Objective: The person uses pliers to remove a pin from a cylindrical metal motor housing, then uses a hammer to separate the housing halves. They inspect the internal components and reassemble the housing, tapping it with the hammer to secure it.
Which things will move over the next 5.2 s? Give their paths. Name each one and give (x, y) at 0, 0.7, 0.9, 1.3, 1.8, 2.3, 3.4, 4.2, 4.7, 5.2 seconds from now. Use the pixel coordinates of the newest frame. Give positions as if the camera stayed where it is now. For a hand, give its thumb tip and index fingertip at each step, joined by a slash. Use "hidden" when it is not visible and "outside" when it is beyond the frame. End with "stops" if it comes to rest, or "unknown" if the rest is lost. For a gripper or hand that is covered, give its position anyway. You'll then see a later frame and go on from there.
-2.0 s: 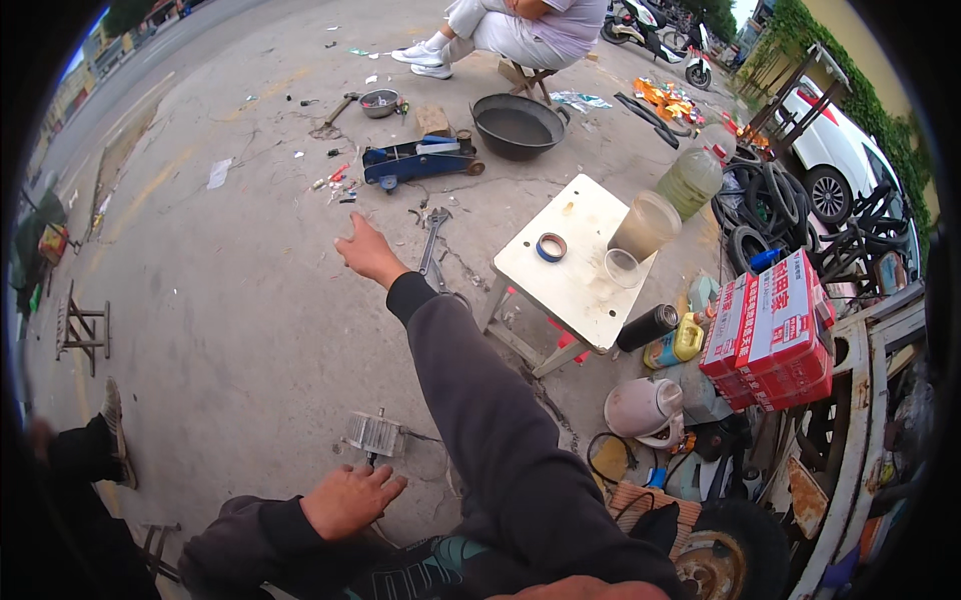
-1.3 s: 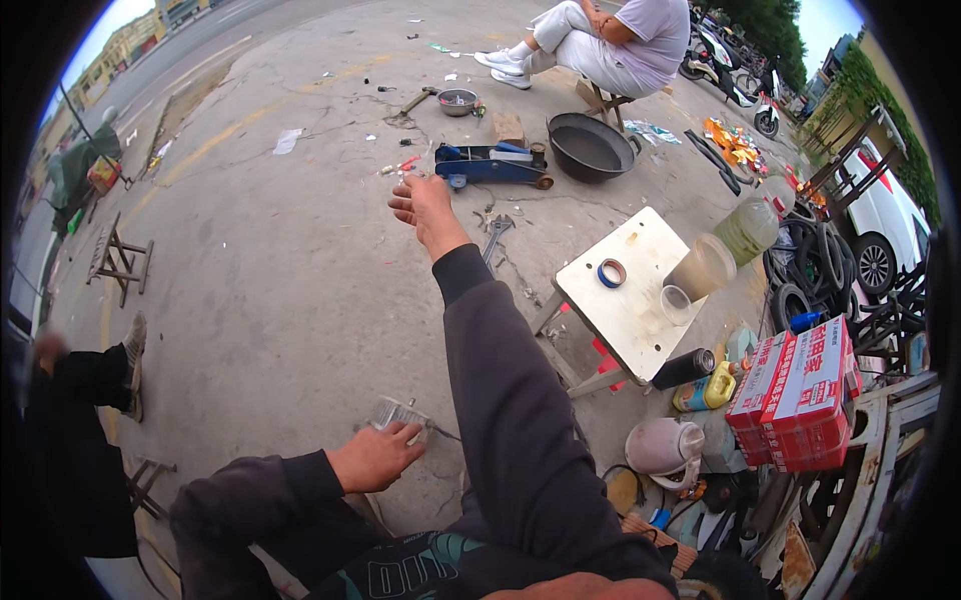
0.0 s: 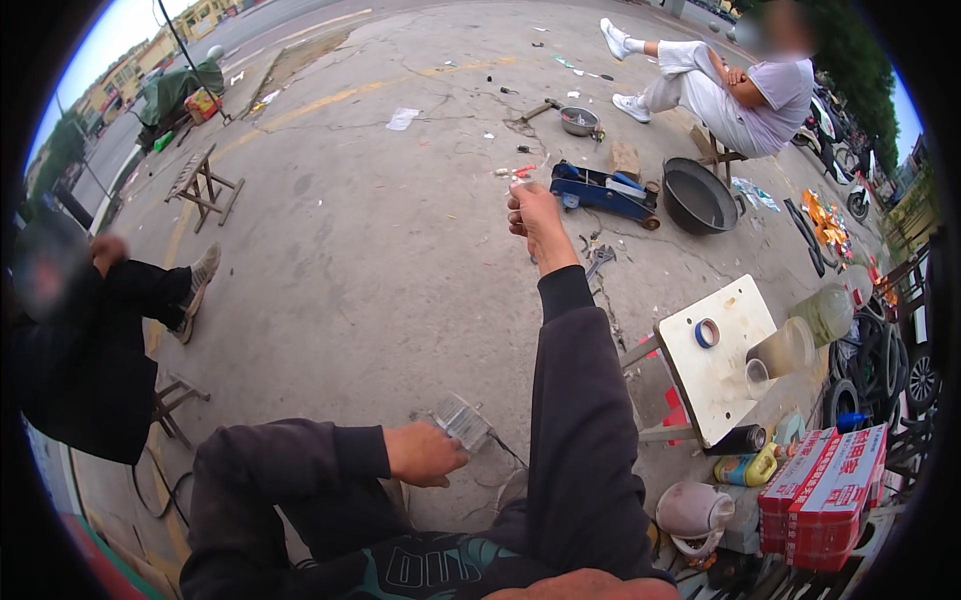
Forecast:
ball-peen hammer with wooden handle: (539, 109) (539, 109) (539, 109) (539, 109) (539, 109) (539, 109) (539, 109) (539, 109) (530, 290) (526, 306)
left hand: (444, 485)/(451, 461) (459, 485)/(438, 462) (479, 468)/(492, 457) (445, 478)/(456, 457) (442, 478)/(456, 455) (445, 474)/(455, 450) (450, 477)/(459, 451) (449, 480)/(459, 455) (440, 421)/(435, 389) (472, 456)/(443, 403)
right hand: (511, 186)/(512, 189) (532, 236)/(554, 209) (515, 205)/(541, 188) (528, 200)/(528, 200) (531, 268)/(533, 273) (531, 298)/(535, 297) (559, 283)/(562, 284) (575, 282)/(575, 281) (551, 318)/(558, 307) (528, 320)/(535, 311)

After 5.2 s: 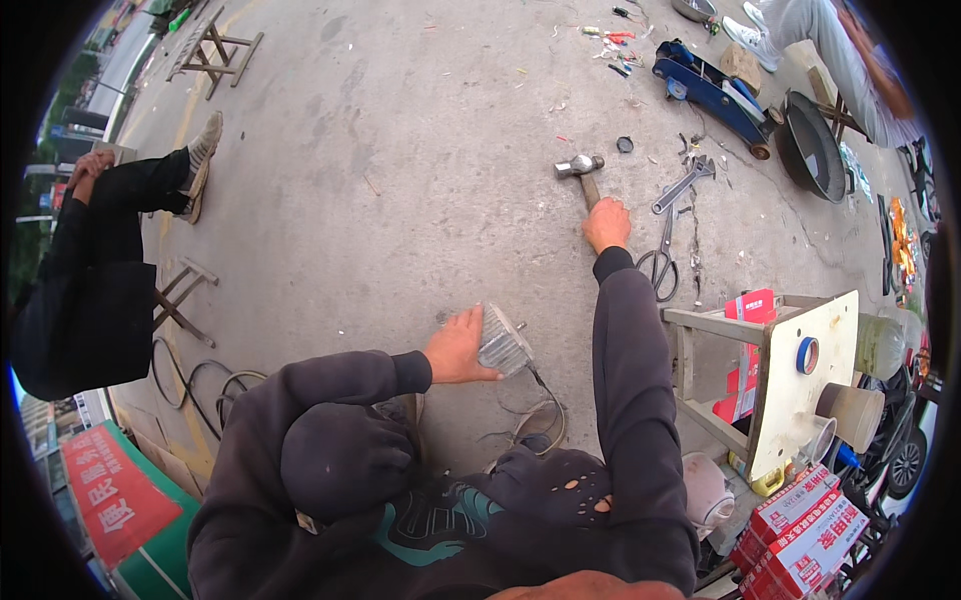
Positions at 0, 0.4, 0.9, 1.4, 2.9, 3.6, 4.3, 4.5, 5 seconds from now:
ribbed metal motor housing with shaft and wires: (500, 340) (503, 336) (503, 330) (506, 336) (513, 339) (512, 346) (480, 352) (473, 353) (484, 361)
ball-peen hammer with wooden handle: (589, 189) (589, 259) (520, 418) (509, 440) (507, 436) (576, 375) (598, 372) stops
left hand: (498, 379)/(474, 306) (502, 372)/(482, 301) (497, 359)/(489, 300) (498, 357)/(490, 308) (507, 358)/(498, 313) (509, 370)/(510, 321) (455, 370)/(496, 312) (453, 372)/(491, 314) (471, 391)/(503, 326)
right hand: (592, 214)/(602, 205) (593, 282)/(605, 269) (540, 425)/(564, 413) (537, 427)/(560, 418) (539, 427)/(564, 415) (579, 391)/(603, 394) (495, 380)/(522, 297) (485, 389)/(508, 306) (483, 388)/(517, 319)

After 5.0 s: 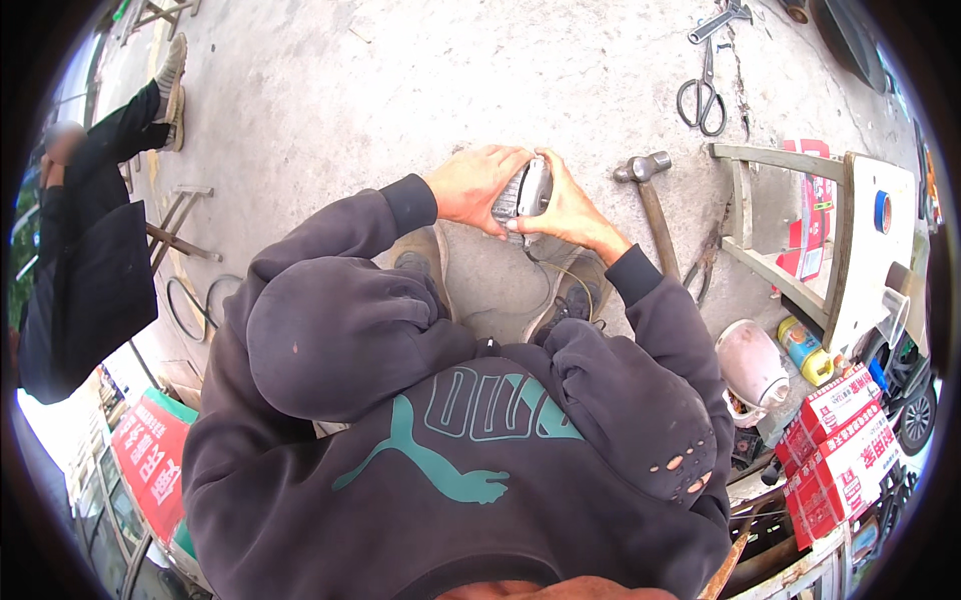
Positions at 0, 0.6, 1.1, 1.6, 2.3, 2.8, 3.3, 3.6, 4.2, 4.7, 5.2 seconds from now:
ribbed metal motor housing with shaft and wires: (512, 198) (514, 200) (493, 195) (496, 193) (482, 199) (471, 211) (472, 211) (472, 208) (470, 205) (478, 196) (499, 179)
round metal motor end cover: (536, 192) (550, 193) (636, 160) (653, 158) (666, 175) stops
left hand: (500, 236)/(529, 155) (496, 233)/(529, 156) (472, 232)/(493, 147) (470, 233)/(493, 145) (465, 244)/(466, 155) (459, 251)/(440, 171) (459, 248)/(440, 169) (459, 248)/(440, 170) (456, 248)/(436, 168) (459, 242)/(451, 158) (489, 221)/(488, 129)
right hand: (514, 229)/(545, 151) (532, 234)/(554, 149) (622, 180)/(654, 117) (637, 164)/(683, 138) (513, 257)/(524, 259) (507, 266)/(518, 265) (507, 266)/(521, 265) (507, 265)/(522, 264) (502, 262)/(517, 262) (504, 255)/(522, 257) (505, 232)/(520, 239)

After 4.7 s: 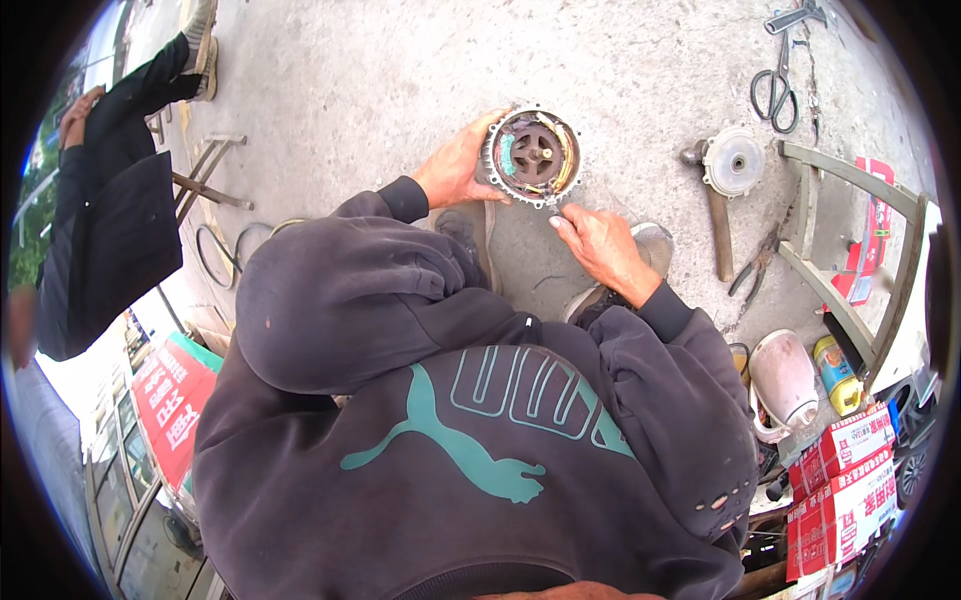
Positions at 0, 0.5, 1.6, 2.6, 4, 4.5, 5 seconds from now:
ribbed metal motor housing with shaft and wires: (533, 154) (557, 139) (558, 138) (552, 136) (595, 76) (562, 63) (566, 70)
ball-peen hammer with wooden handle: (718, 207) (718, 207) (718, 207) (718, 207) (718, 193) (714, 192) (715, 186)
left hand: (507, 201)/(505, 110) (543, 183)/(550, 83) (545, 185)/(559, 102) (532, 180)/(533, 85) (579, 105)/(598, 45) (544, 54)/(521, 29) (563, 73)/(525, 32)
right hand: (556, 221)/(574, 225) (559, 196)/(574, 206) (610, 158)/(621, 172) (622, 121)/(637, 81) (705, 207)/(731, 202) (705, 207)/(727, 210) (707, 209)/(726, 215)

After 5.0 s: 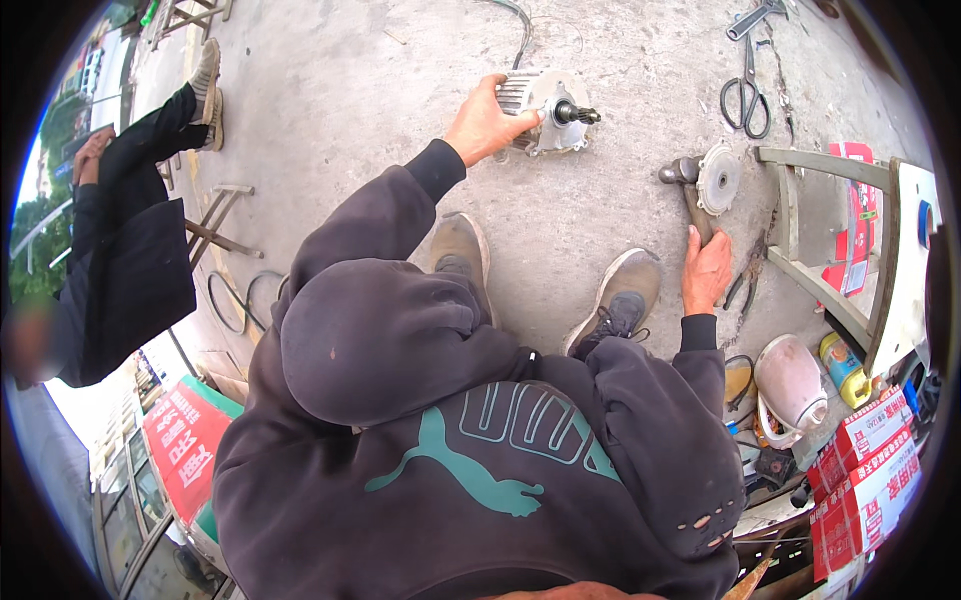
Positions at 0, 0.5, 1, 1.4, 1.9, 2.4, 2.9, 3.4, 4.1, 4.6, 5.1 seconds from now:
ribbed metal motor housing with shaft and wires: (544, 112) (557, 132) (541, 140) (530, 147) (505, 148) (504, 156) (506, 156) (510, 154) (513, 151) (524, 148) (529, 147)
ball-peen hammer with wooden handle: (695, 206) (655, 191) (656, 187) (643, 186) (684, 161) (596, 178) (594, 176) (588, 168) (601, 162) (699, 145) (767, 147)
left hand: (540, 117)/(503, 80) (563, 166)/(544, 93) (526, 184)/(546, 91) (521, 183)/(510, 98) (492, 194)/(467, 114) (498, 198)/(470, 122) (500, 199)/(473, 120) (504, 198)/(475, 120) (507, 186)/(486, 108) (502, 181)/(487, 107) (513, 180)/(504, 102)
right hand: (694, 229)/(713, 232) (655, 194)/(636, 207) (649, 188)/(632, 197) (635, 191)/(623, 206) (669, 183)/(664, 205) (595, 219)/(601, 228) (593, 215)/(597, 222) (593, 209)/(607, 205) (595, 198)/(604, 205) (677, 179)/(671, 198) (735, 162)/(721, 172)

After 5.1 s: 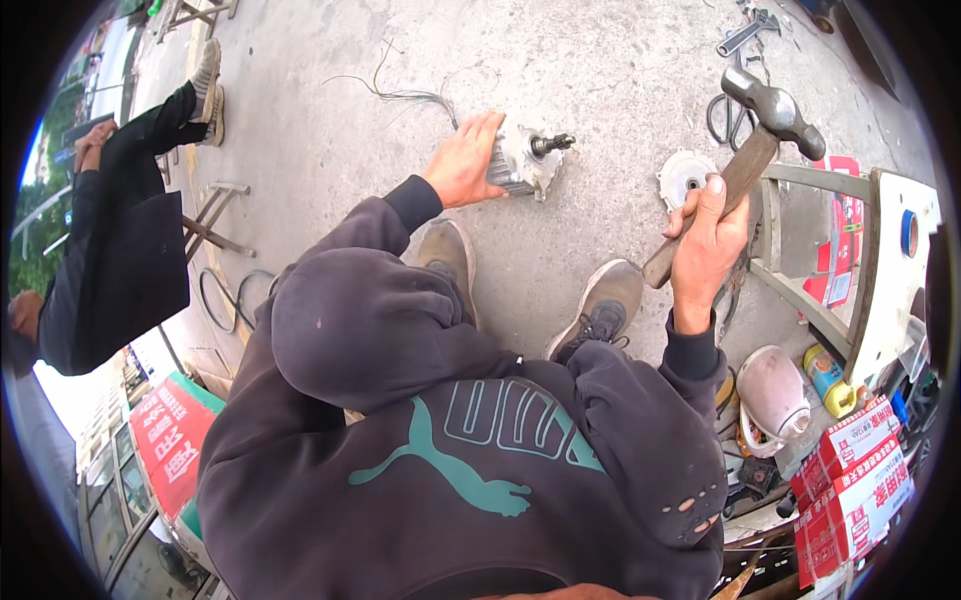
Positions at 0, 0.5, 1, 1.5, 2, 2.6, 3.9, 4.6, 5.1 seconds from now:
ribbed metal motor housing with shaft and wires: (521, 157) (527, 157) (525, 132) (532, 148) (522, 152) (512, 150) (518, 148) (532, 145) (541, 152)
ball-peen hammer with wooden handle: (746, 162) (684, 169) (655, 190) (635, 187) (632, 190) (622, 187) (516, 242) (552, 200) (524, 259)
left hand: (503, 188)/(499, 112) (504, 192)/(500, 116) (540, 148)/(498, 133) (543, 173)/(510, 142) (525, 166)/(506, 136) (492, 144)/(490, 109) (505, 153)/(491, 116) (521, 151)/(508, 118) (524, 156)/(511, 115)
right hand: (717, 177)/(704, 187) (658, 195)/(653, 208) (641, 209)/(637, 230) (624, 213)/(637, 223) (630, 219)/(645, 224) (616, 214)/(636, 218) (535, 257)/(566, 238) (554, 231)/(587, 226) (542, 268)/(576, 254)

